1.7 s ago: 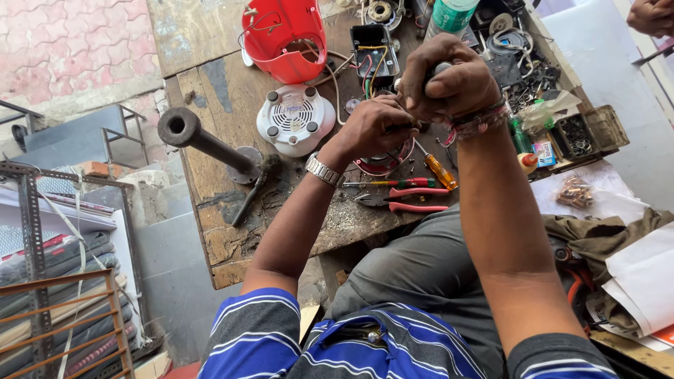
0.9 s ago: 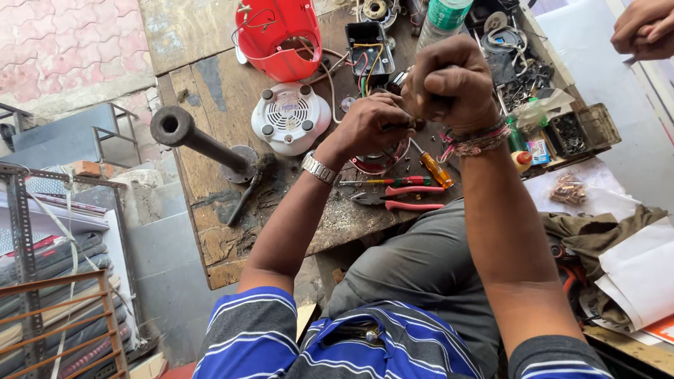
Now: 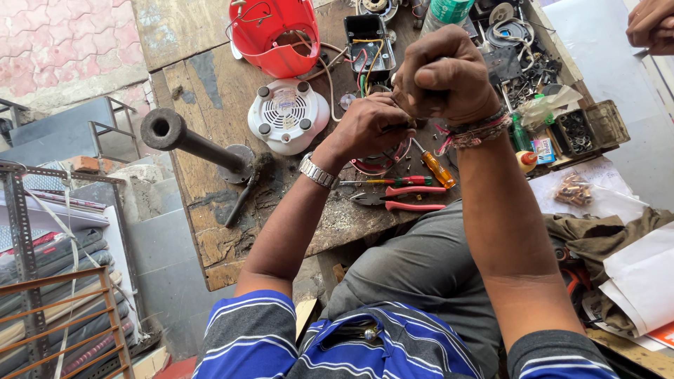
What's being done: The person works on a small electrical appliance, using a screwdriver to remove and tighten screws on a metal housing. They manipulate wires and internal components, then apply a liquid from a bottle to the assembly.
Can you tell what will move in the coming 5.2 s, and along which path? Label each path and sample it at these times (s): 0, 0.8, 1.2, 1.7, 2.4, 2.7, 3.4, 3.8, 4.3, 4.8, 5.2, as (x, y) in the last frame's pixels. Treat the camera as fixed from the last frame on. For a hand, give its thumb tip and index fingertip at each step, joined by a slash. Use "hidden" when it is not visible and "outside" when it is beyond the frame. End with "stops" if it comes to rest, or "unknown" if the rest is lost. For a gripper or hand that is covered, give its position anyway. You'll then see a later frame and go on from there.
black-handled screwdriver: (423, 105) (428, 90) (429, 105) (435, 97) (422, 99) (422, 96) (421, 101) (420, 101) (419, 97) (429, 109) (422, 109)
left hand: (412, 137)/(406, 126) (409, 135)/(410, 123) (409, 136)/(412, 123) (410, 138)/(413, 125) (411, 142)/(407, 133) (414, 141)/(405, 134) (410, 146)/(415, 138) (409, 136)/(414, 124) (410, 139)/(414, 129) (415, 136)/(410, 129) (416, 139)/(406, 132)
right hand: (425, 77)/(417, 100) (435, 107)/(418, 118) (447, 64)/(436, 78) (444, 50)/(439, 60) (425, 105)/(407, 116) (424, 98)/(405, 110) (420, 101)/(406, 119) (447, 45)/(425, 72) (448, 42)/(439, 66) (450, 70)/(438, 98) (437, 83)/(433, 104)

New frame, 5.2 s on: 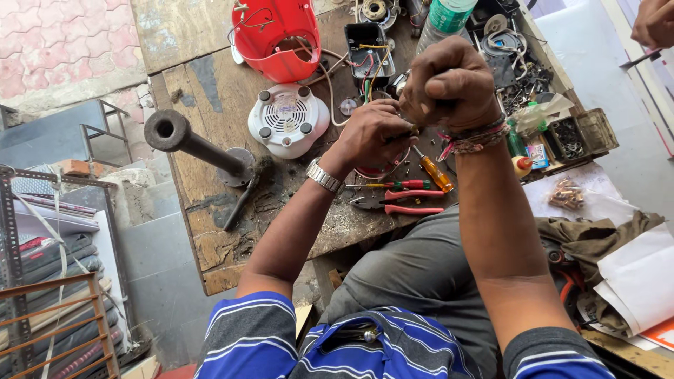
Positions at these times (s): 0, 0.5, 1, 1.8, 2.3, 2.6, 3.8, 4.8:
black-handled screwdriver: (424, 114) (427, 109) (428, 112) (426, 109) (430, 103) (424, 109) (438, 102) (428, 109)
right hand: (440, 88)/(435, 108) (439, 99)/(432, 113) (444, 69)/(430, 87) (445, 72)/(434, 87) (446, 111)/(421, 120) (425, 77)/(417, 90) (453, 115)/(425, 125) (435, 84)/(425, 105)

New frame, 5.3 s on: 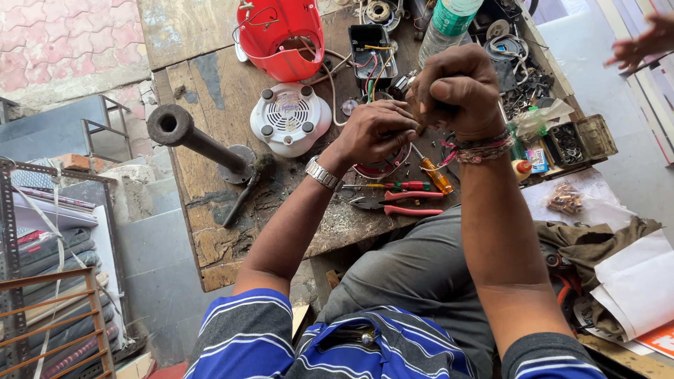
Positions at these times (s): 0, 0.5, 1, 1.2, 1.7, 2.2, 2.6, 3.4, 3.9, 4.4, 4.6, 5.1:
black-handled screwdriver: (432, 114) (430, 112) (430, 111) (427, 114) (427, 116) (438, 112) (440, 101) (437, 101) (423, 115) (428, 111) (427, 113) (433, 114)
right hand: (444, 85)/(431, 104) (443, 84)/(427, 104) (454, 83)/(437, 104) (454, 88)/(439, 109) (452, 93)/(437, 112) (466, 68)/(448, 87) (452, 104)/(428, 117) (458, 101)/(440, 118) (431, 73)/(416, 90) (450, 73)/(436, 87) (445, 66)/(430, 84) (453, 71)/(445, 89)

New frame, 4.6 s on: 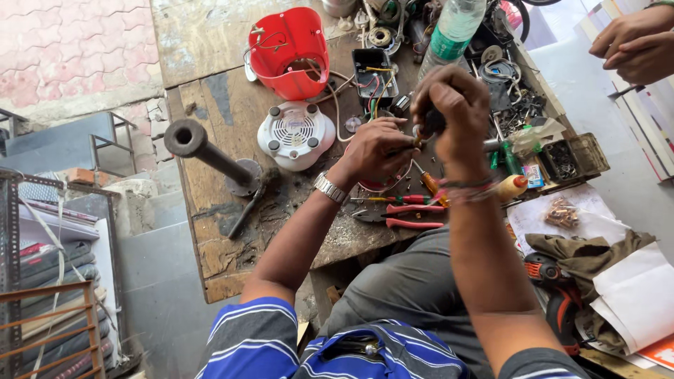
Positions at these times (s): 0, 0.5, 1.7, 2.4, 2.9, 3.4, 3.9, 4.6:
black-handled screwdriver: (428, 128) (432, 130) (487, 199) (452, 137) (429, 129) stops
wired metal motor on red base: (382, 167) (377, 167) (385, 153) (382, 164) stops
left hand: (415, 155)/(415, 146) (414, 160)/(417, 148) (372, 162)/(376, 125) (409, 163)/(426, 140) (417, 153)/(414, 144) (417, 155)/(416, 145) (415, 154)/(415, 144) (416, 157)/(411, 147)
right hand: (444, 86)/(430, 102) (451, 90)/(444, 107) (507, 180)/(495, 190) (485, 101)/(471, 117) (435, 96)/(421, 115) (439, 98)/(427, 116) (439, 98)/(427, 117) (441, 103)/(427, 122)

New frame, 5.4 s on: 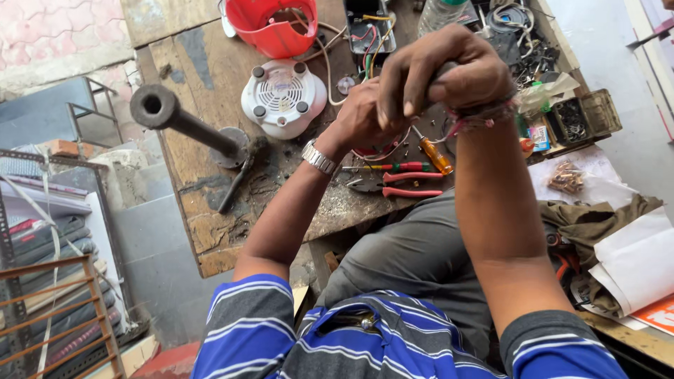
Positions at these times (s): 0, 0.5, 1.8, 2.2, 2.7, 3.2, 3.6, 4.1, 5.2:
black-handled screwdriver: (432, 86) (423, 87) (437, 88) (436, 84) (437, 92) (435, 89) (449, 89) (442, 91) (441, 82)
left hand: (410, 122)/(408, 110) (412, 119)/(417, 108) (413, 129)/(416, 110) (410, 124)/(417, 111) (413, 126)/(417, 111) (415, 126)/(416, 114) (414, 114)/(420, 104) (416, 119)/(418, 104) (416, 123)/(412, 111)
right hand: (440, 89)/(416, 107) (445, 42)/(426, 61) (486, 51)/(456, 62) (450, 74)/(428, 80) (495, 38)/(460, 53) (442, 63)/(417, 80) (521, 16)/(490, 50) (482, 38)/(458, 60) (465, 75)/(454, 89)

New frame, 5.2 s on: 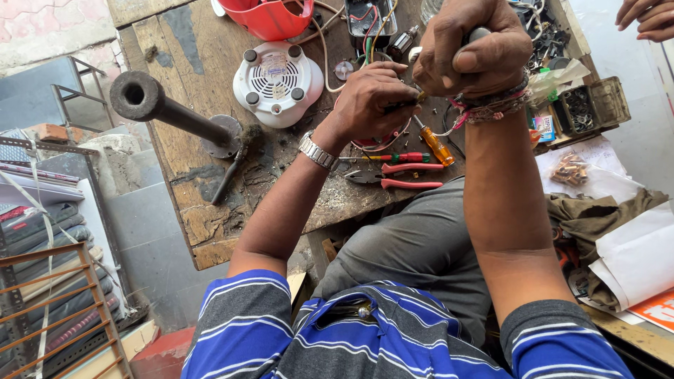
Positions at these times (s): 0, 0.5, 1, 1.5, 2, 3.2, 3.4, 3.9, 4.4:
black-handled screwdriver: (447, 72) (435, 74) (439, 68) (431, 76) (435, 71) (393, 191) (418, 184) (485, 165) hidden
wired metal motor on red base: (377, 125) (375, 126) (376, 123) (374, 123) (374, 123) (374, 112) stops
left hand: (417, 112)/(414, 99) (416, 110)/(417, 99) (419, 111)/(416, 99) (419, 113)/(420, 93) (419, 113)/(410, 106) (399, 104)/(387, 70) (401, 102)/(388, 71) (403, 67)/(370, 59) (355, 101)/(400, 92)
right hand: (473, 64)/(459, 80) (470, 5)/(444, 43) (462, 55)/(439, 79) (461, 26)/(441, 37) (450, 61)/(423, 77) (383, 200)/(382, 193) (393, 211)/(385, 206) (537, 114)/(547, 102) (430, 167)/(436, 156)

